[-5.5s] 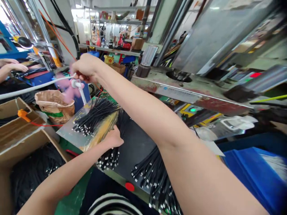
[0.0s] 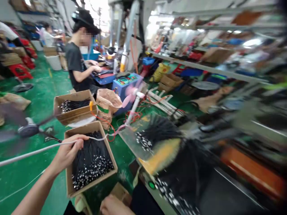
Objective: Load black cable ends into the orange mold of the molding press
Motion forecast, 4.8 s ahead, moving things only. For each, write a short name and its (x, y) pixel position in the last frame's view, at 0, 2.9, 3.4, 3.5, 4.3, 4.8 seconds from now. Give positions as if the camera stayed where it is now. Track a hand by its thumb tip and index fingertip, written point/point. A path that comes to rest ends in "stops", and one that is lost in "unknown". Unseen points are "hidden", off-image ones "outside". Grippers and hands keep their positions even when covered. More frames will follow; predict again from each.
white cord: (61, 145) (172, 133) stops
right hand: (98, 206)/(96, 206) outside unknown

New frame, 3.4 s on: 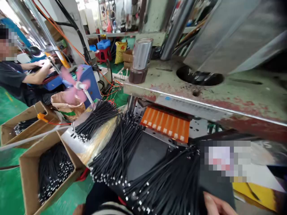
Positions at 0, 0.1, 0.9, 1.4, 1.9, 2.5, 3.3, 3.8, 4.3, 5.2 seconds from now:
black cable: hidden hidden hidden hidden (156, 128) (173, 146) (152, 117) (149, 115) (147, 118) (147, 118)
black cable: hidden hidden hidden hidden (198, 163) (182, 150) (155, 118) (153, 118) stops

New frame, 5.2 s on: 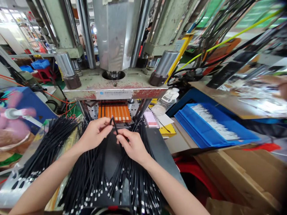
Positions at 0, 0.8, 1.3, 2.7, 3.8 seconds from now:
black cable: (110, 122) (113, 130) (110, 107) (108, 116) hidden
black cable: (117, 130) (118, 123) (112, 107) (111, 115) hidden
left hand: (112, 127)/(113, 128) (118, 114)/(123, 116) (112, 95)/(111, 95) (113, 107)/(113, 106) (119, 120)/(118, 119)
right hand: (117, 135)/(115, 137) (113, 126)/(114, 132) (108, 123)/(110, 126) (117, 111)/(119, 111) (120, 130)/(121, 132)

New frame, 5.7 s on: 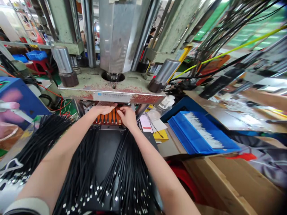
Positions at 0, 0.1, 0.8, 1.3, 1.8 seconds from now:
black cable: hidden hidden (98, 129) (120, 144) (127, 112)
black cable: hidden hidden (118, 142) (126, 136) (131, 111)
left hand: (115, 107)/(114, 105) (108, 112)/(108, 109) (103, 128)/(99, 128) (136, 120)/(134, 119) (148, 99)/(139, 94)
right hand: (119, 112)/(120, 111) (127, 119)/(128, 120) (118, 141)/(116, 144) (126, 126)/(123, 134) (123, 114)/(124, 119)

